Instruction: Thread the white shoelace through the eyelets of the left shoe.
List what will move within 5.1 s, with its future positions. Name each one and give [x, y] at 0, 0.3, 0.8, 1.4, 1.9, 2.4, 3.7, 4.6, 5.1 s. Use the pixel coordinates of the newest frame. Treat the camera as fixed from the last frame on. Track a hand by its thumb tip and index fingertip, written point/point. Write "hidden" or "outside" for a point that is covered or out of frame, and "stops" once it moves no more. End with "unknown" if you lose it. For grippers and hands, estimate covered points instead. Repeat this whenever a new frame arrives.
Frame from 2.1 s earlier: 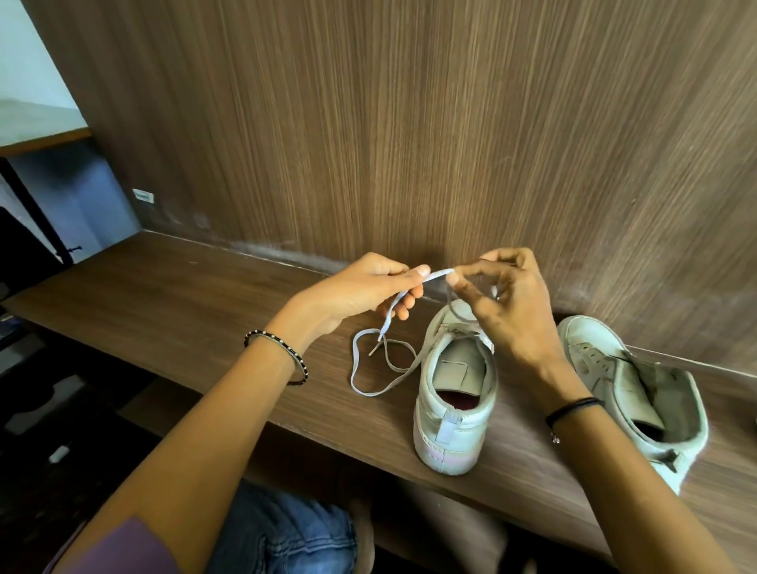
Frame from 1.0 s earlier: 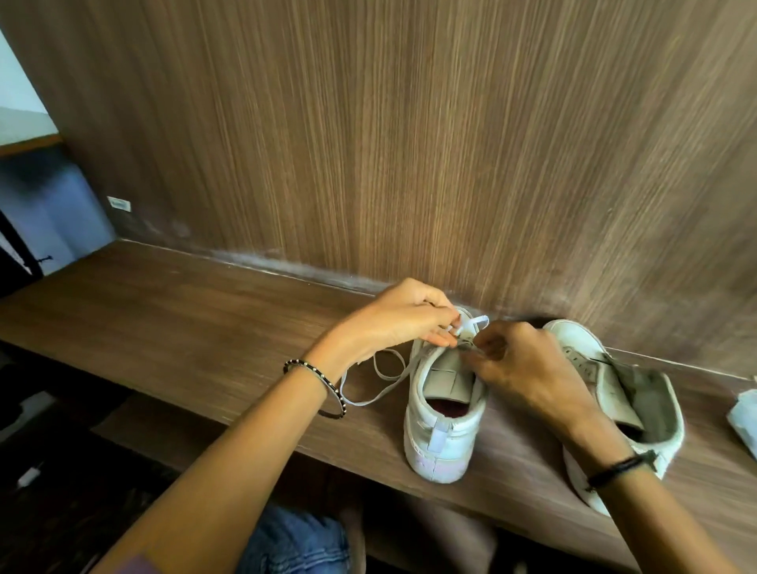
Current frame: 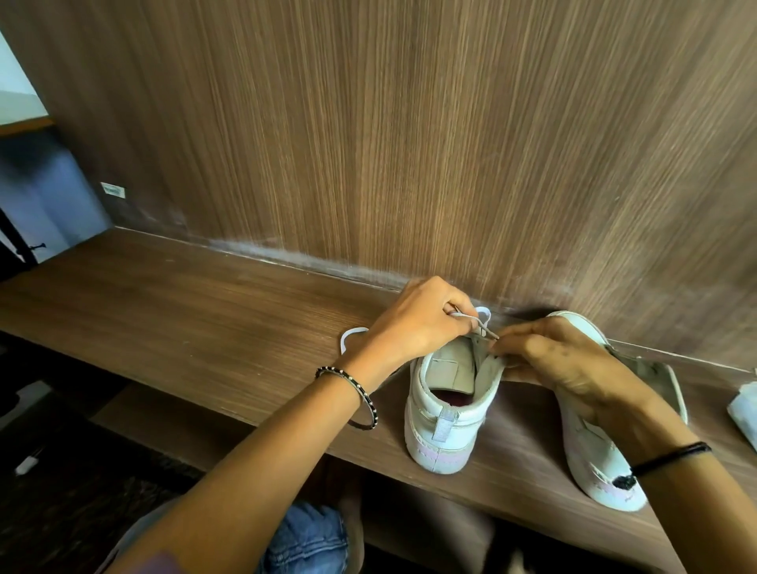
white shoelace: [464, 317] [462, 318] [472, 321] [457, 333] [457, 334] [452, 332] [456, 331] [467, 333] [483, 332]
left hand: [474, 320]/[480, 321] [463, 324]/[471, 328] [457, 338]/[444, 333] [462, 330]/[463, 325] [469, 332]/[468, 328] [471, 335]/[471, 330] [436, 343]/[443, 324] [445, 333]/[462, 315] [437, 329]/[452, 307]
right hand: [496, 350]/[479, 354] [496, 350]/[477, 350] [491, 348]/[474, 352] [491, 347]/[474, 352] [485, 337]/[469, 349] [480, 343]/[478, 346] [484, 333]/[499, 370] [508, 326]/[513, 342] [587, 248]/[604, 266]

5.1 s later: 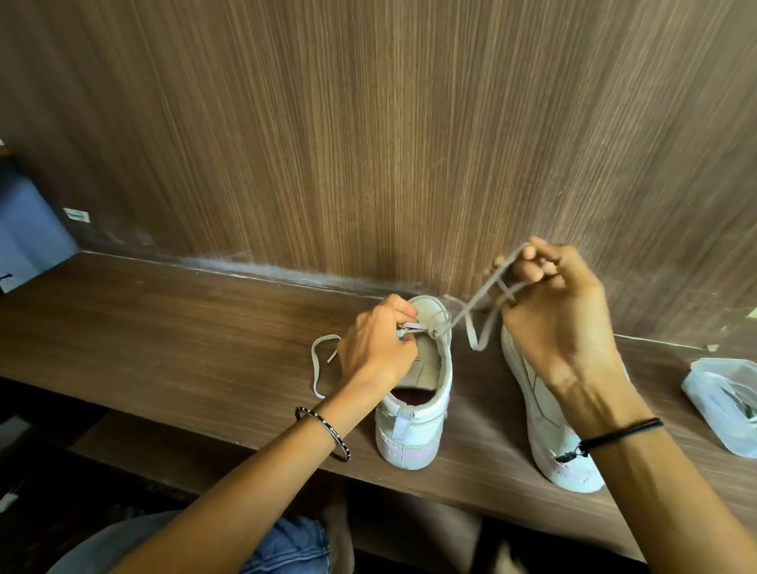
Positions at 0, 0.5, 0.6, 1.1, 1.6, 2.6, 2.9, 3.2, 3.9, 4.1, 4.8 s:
white shoelace: [440, 330] [420, 329] [420, 330] [435, 334] [423, 337] [439, 333] [434, 335] [436, 332] [422, 335] [417, 334] [423, 333]
left hand: [401, 331]/[415, 308] [399, 334]/[415, 309] [399, 334]/[416, 309] [405, 335]/[420, 316] [419, 342]/[426, 328] [428, 329]/[425, 335] [419, 338]/[428, 331] [428, 331]/[430, 337] [397, 318]/[411, 324] [390, 333]/[400, 339] [397, 324]/[391, 336]
right hand: [526, 244]/[537, 260] [446, 346]/[447, 360] [449, 338]/[449, 353] [498, 296]/[502, 311] [452, 343]/[428, 324] [448, 335]/[449, 354] [451, 339]/[438, 336] [443, 328]/[452, 347] [447, 342]/[442, 346] [439, 339]/[437, 341] [457, 338]/[454, 341]

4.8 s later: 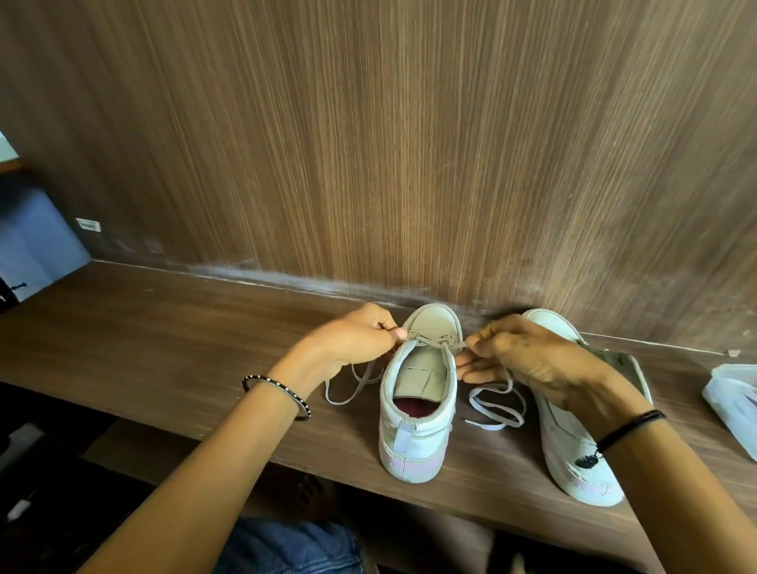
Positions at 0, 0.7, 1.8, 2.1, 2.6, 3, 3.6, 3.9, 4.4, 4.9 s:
white shoelace: [432, 340] [428, 340] [429, 339] [427, 341] [429, 342] [427, 343] [442, 303] [436, 330] [421, 288] [414, 318]
left hand: [405, 331]/[398, 343] [408, 331]/[414, 332] [407, 325]/[397, 337] [399, 323]/[389, 337] [406, 321]/[396, 339] [403, 308]/[401, 314] [438, 302]/[436, 323] [461, 280]/[457, 304] [419, 268]/[418, 298] [446, 261]/[446, 281]
right hand: [466, 345]/[463, 348] [447, 344]/[449, 352] [453, 347]/[458, 351] [456, 357]/[461, 359] [450, 336]/[458, 358] [448, 301]/[461, 332] [491, 255]/[505, 290] [468, 272]/[479, 308] [494, 253]/[514, 294] [494, 263]/[512, 302]

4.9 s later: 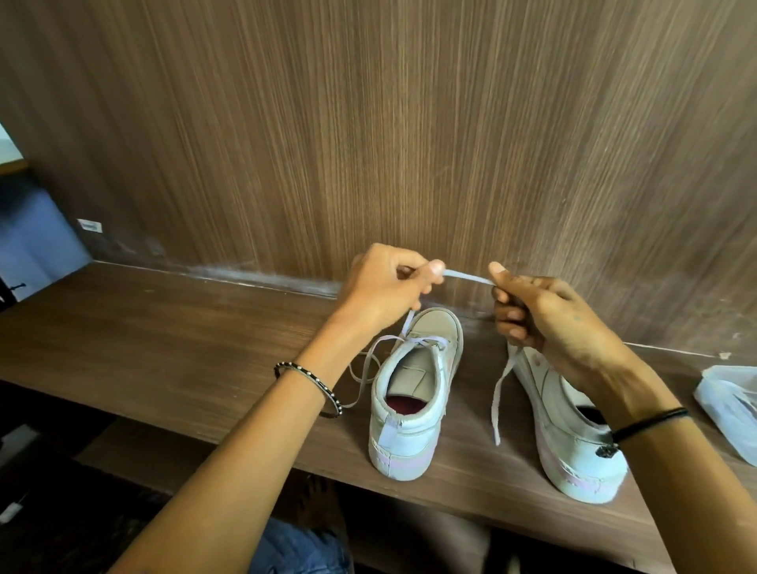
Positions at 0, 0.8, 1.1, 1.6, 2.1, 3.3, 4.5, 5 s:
white shoelace: [412, 317] [483, 282] [463, 267] [444, 311] [417, 314] [423, 333] [408, 341] [407, 341]
left hand: [443, 262]/[443, 281] [480, 267]/[473, 281] [443, 251]/[443, 272] [427, 308]/[409, 324] [404, 357]/[397, 359] [385, 335]/[387, 349] [376, 333]/[379, 339] unknown
right hand: [489, 264]/[506, 302] [494, 270]/[490, 296] [524, 262]/[518, 266] [496, 276]/[497, 266] [451, 278]/[442, 281] [455, 306]/[448, 300] [420, 334]/[410, 338] [415, 344]/[411, 339]

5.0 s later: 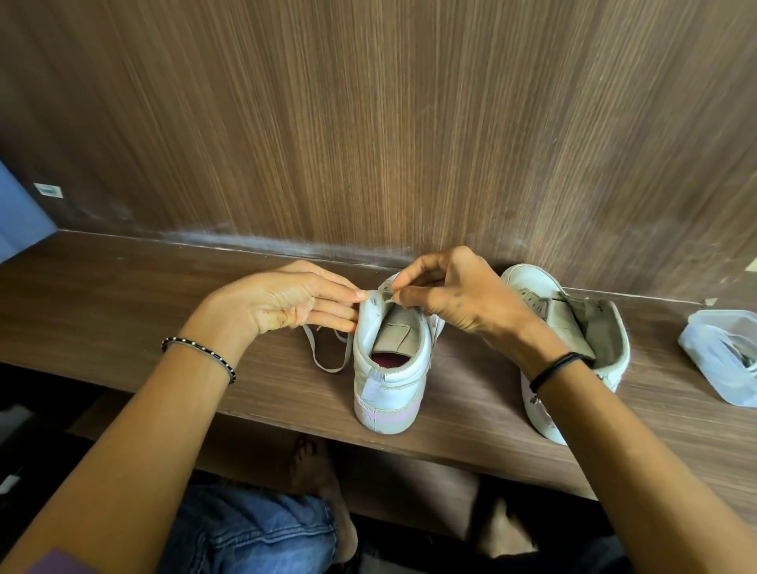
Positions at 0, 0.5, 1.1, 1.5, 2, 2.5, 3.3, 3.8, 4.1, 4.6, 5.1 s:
white shoelace: [390, 296] [387, 299] [394, 295] [354, 295] [351, 273] [362, 286] [333, 327] [343, 314] [329, 340] [323, 349] [323, 348]
right hand: [398, 299]/[395, 294] [397, 298]/[393, 297] [388, 315]/[407, 273] [407, 313]/[427, 284] [405, 315]/[427, 288] [406, 314]/[428, 286] [419, 283]/[423, 293] [434, 297]/[422, 295] [416, 290]/[408, 295] [400, 303]/[393, 296] [396, 301]/[390, 307]

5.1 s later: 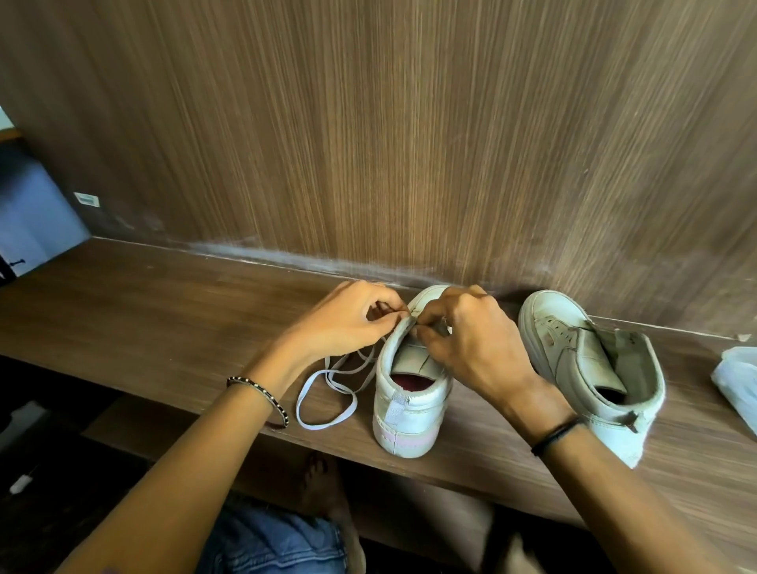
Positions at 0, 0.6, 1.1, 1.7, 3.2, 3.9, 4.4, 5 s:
white shoelace: [347, 367] [347, 369] [345, 367] [346, 369] [350, 376] [345, 376] [357, 338] [340, 308]
left hand: [407, 316]/[410, 323] [402, 309]/[390, 328] [391, 321]/[412, 315] [400, 323]/[410, 326] [397, 315]/[393, 331] [381, 333]/[399, 333] [383, 265]/[395, 261] [351, 202]/[365, 194]
right hand: [421, 324]/[415, 329] [439, 312]/[425, 326] [423, 345]/[436, 304] [433, 328]/[428, 307] [428, 327]/[430, 334] [420, 336]/[430, 302] [422, 307]/[430, 304] [467, 219]/[476, 248]

